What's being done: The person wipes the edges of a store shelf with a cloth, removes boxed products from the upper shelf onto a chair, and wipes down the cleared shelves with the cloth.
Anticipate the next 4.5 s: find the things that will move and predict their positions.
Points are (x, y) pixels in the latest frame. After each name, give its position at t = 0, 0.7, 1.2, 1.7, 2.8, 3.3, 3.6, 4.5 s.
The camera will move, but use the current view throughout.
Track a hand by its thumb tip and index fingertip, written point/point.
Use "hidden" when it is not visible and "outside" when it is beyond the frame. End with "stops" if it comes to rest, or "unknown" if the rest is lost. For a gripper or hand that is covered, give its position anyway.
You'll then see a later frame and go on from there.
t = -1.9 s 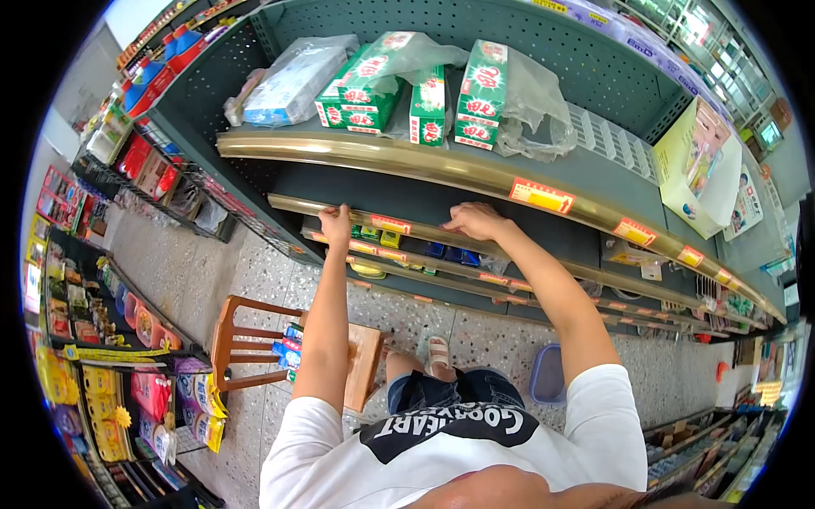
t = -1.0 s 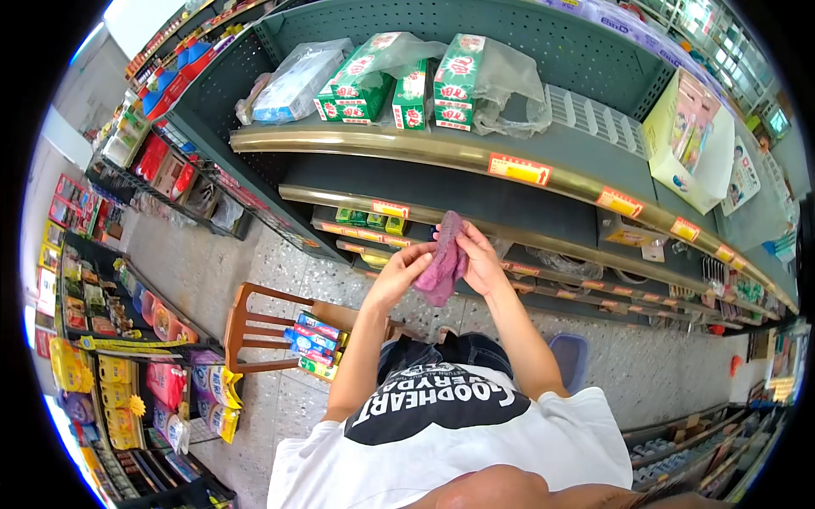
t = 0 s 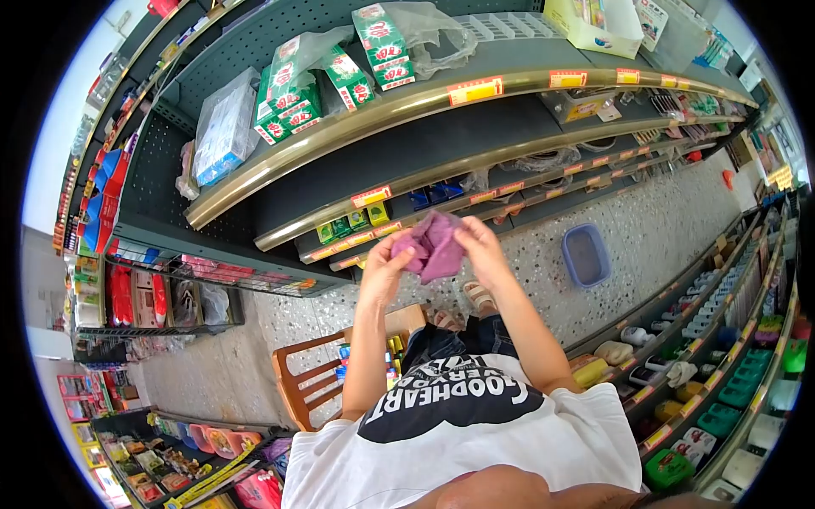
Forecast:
purple cloth: (430, 247) (420, 269) (416, 229) (423, 156) (411, 144) hidden hidden (441, 153)
left hand: (413, 251)/(411, 229) (403, 247)/(408, 241) (413, 210)/(413, 203) (420, 163)/(425, 150) (414, 133)/(417, 127) (376, 128)/(376, 124) (377, 127)/(377, 123) (431, 160)/(443, 151)
right hand: (454, 230)/(448, 225) (438, 255)/(432, 254) (448, 223)/(436, 214) (485, 195)/(478, 193) (491, 163)/(486, 150) (491, 165)/(484, 149) stops

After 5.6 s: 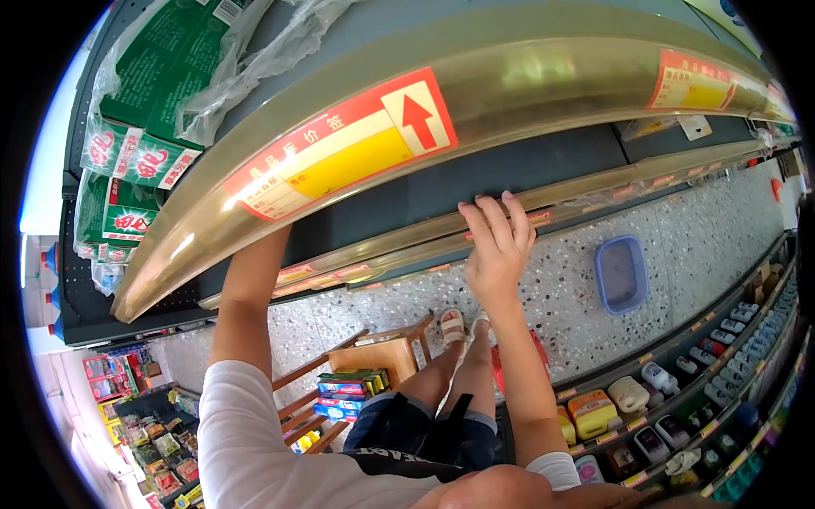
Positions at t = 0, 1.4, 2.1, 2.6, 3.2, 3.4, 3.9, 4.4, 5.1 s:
purple cloth: hidden (412, 198) (423, 186) hidden hidden hidden (445, 154) (428, 209) (472, 171)
left hand: (313, 153)/(315, 139) (407, 208)/(424, 194) (416, 192)/(428, 175) (369, 120)/(366, 108) (356, 113)/(355, 102) (364, 106)/(364, 94) (433, 158)/(442, 145) (422, 218)/(442, 206) (466, 177)/(472, 161)

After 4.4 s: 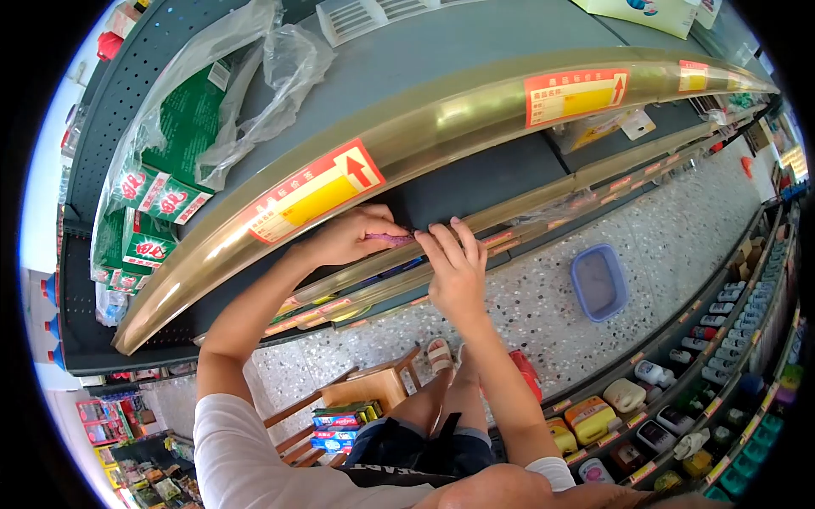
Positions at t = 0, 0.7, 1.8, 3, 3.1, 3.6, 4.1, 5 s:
purple cloth: (392, 238) (427, 202) hidden (436, 218) (432, 220) (457, 204) hidden hidden
left hand: (388, 246)/(404, 234) (422, 208)/(426, 194) (360, 149)/(354, 142) (435, 226)/(451, 214) (432, 232)/(448, 220) (459, 208)/(465, 197) (439, 139)/(439, 129) (422, 101)/(419, 93)
right hand: (440, 262)/(423, 234) (440, 259)/(425, 233) (442, 257)/(429, 233) (513, 232)/(507, 198) stops

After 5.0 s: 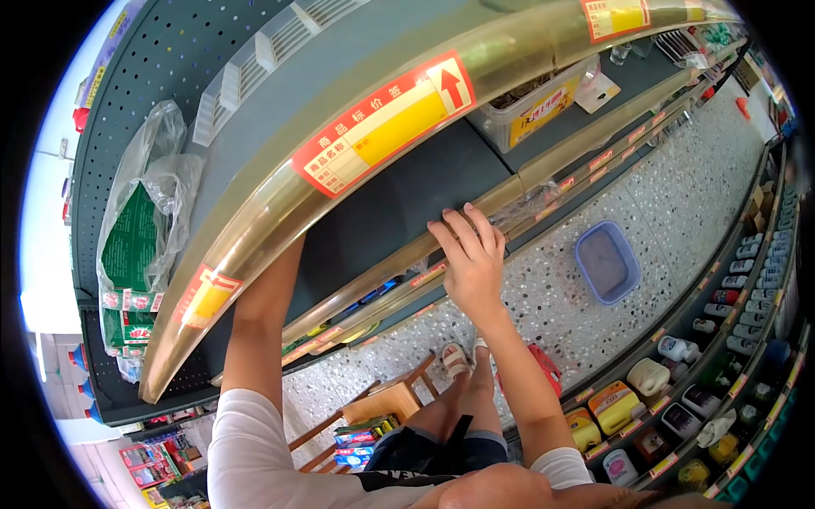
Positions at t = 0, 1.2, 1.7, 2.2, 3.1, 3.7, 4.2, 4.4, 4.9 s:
purple cloth: hidden (401, 235) (423, 213) hidden hidden (433, 158) (434, 210) (460, 193) (494, 167)
left hand: (349, 133)/(347, 124) (404, 246)/(414, 232) (424, 219)/(430, 205) (401, 155)/(397, 147) (387, 98)/(376, 93) (436, 159)/(438, 147) (434, 215)/(451, 204) (457, 197)/(470, 186) (498, 173)/(502, 163)

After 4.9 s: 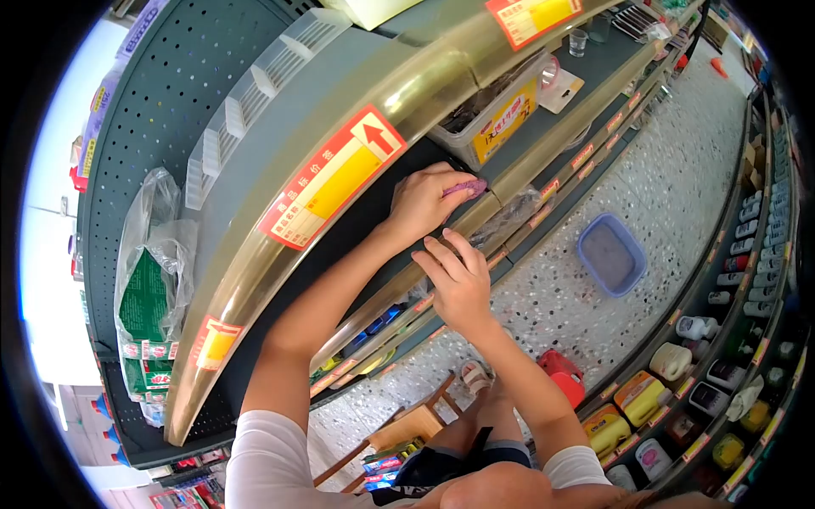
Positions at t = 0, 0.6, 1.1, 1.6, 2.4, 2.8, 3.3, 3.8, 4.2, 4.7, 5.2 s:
purple cloth: (466, 187) (409, 170) hidden hidden hidden hidden (296, 458) (357, 434) (382, 433) (369, 427) (367, 427)
clear plastic tub with yellow label: (494, 121) (494, 121) (476, 118) stops
left hand: (471, 192)/(473, 181) (416, 146)/(410, 138) (381, 127)/(371, 108) (366, 123)/(358, 101) (316, 183)/(307, 164) (271, 311)/(262, 298) (285, 451)/(287, 446) (327, 420)/(340, 407) (368, 434)/(373, 414) (355, 441)/(348, 435) (386, 452)/(378, 440)
right hand: (436, 275)/(421, 255) (438, 272)/(422, 251) (439, 274)/(423, 251) (438, 272)/(422, 251) (436, 272)/(416, 252) (437, 279)/(410, 257) (419, 296)/(401, 264) (353, 437)/(352, 426) (370, 416)/(373, 417) (361, 400)/(366, 399) (335, 406)/(337, 401)

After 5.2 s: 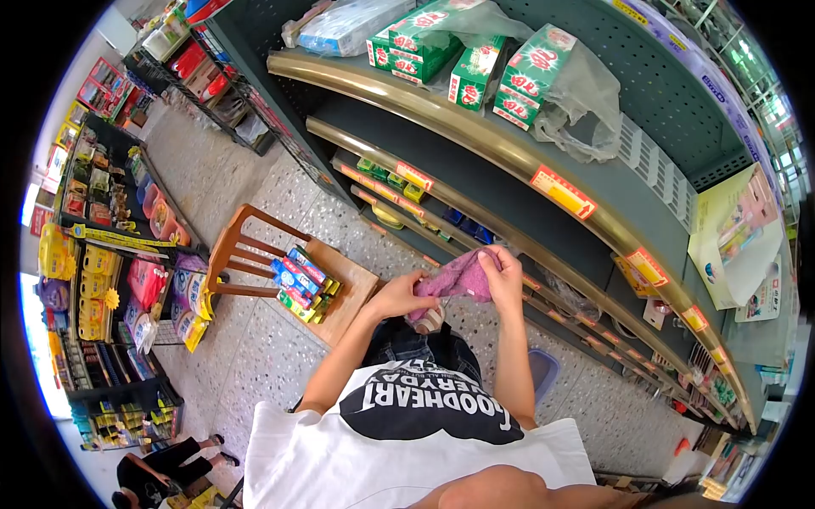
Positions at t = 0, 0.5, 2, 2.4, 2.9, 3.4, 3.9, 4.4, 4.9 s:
purple cloth: (458, 279) (419, 264) (667, 253) (653, 208) (665, 203) (681, 303) (507, 419) (479, 408) (669, 426)
white plastic slotted shelf divider: (657, 174) (657, 174) (657, 174) (648, 162) (654, 153) (680, 261) (526, 399) (478, 392) (689, 394)
left hand: (432, 298)/(428, 284) (414, 268)/(423, 259) (447, 60)/(458, 38) (507, 69)/(515, 48) (469, 72)/(478, 51) (487, 117)/(501, 103) (526, 309)/(535, 308) (517, 309)/(521, 308) (543, 294)/(547, 292)
right hand: (481, 255)/(481, 253) (427, 267)/(428, 238) (667, 236)/(685, 237) (655, 170)/(665, 177) (675, 170)/(678, 174) (678, 301)/(682, 307) (519, 410)/(522, 416) (493, 407)/(490, 413) (686, 413)/(685, 417)

